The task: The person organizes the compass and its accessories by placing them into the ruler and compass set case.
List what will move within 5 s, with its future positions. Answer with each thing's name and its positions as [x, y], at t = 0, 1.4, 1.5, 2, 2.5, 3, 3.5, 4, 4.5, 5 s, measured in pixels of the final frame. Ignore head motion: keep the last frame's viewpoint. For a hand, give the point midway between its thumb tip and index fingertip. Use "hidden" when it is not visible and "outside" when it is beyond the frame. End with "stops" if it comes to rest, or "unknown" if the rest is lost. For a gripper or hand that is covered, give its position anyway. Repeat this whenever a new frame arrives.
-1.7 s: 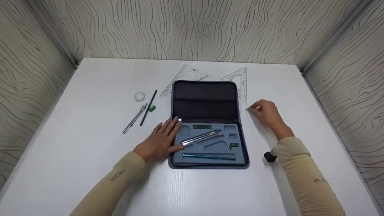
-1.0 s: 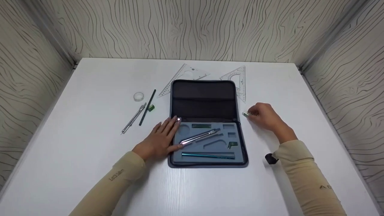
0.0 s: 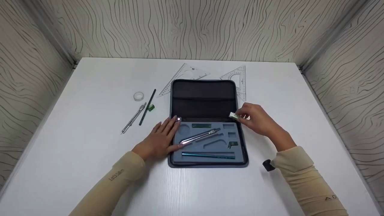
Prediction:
white and green eraser: [234, 116] [228, 126] stops
right hand: [241, 124] [236, 135] [236, 135] [234, 129] [236, 124] [238, 140] [238, 146] unknown

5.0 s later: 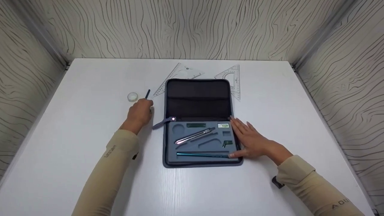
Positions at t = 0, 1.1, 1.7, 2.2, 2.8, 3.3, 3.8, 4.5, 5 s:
green pencil sharpener: hidden [149, 114] [179, 110] [220, 126] [225, 130] [229, 134] stops
left hand: [155, 114] [155, 120] [187, 115] [226, 131] [237, 137] [234, 136] [226, 143] [151, 114] [148, 118]

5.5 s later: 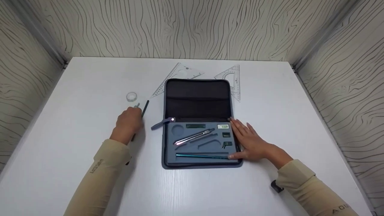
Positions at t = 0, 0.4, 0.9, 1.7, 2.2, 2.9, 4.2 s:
dark green pencil: [143, 114] [144, 110] [146, 117] [213, 145] [224, 150] [214, 155] [210, 156]
left hand: [144, 125] [145, 121] [147, 126] [208, 154] [220, 159] [209, 163] [208, 162]

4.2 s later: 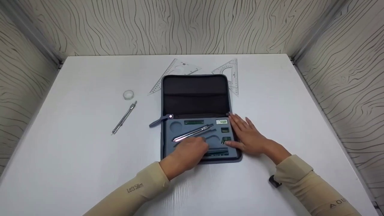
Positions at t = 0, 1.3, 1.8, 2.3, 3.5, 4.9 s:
silver drawing compass: [124, 118] [124, 118] [125, 116] [126, 115] [145, 119] [199, 137]
left hand: [208, 157] [203, 151] [144, 113] [130, 123] [151, 125] [202, 142]

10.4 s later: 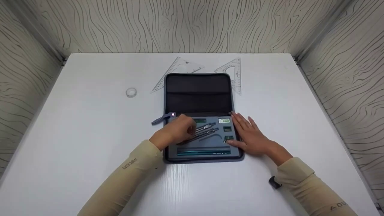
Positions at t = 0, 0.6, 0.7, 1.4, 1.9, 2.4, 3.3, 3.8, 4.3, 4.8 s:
small clear tape roll: [131, 92] [131, 92] [131, 92] [131, 92] [131, 92] [133, 97] [136, 105] [158, 103] [176, 120] [178, 125]
left hand: [198, 140] [196, 142] [193, 143] [195, 143] [190, 130] [145, 95] [141, 109] [167, 108] [185, 126] [187, 129]

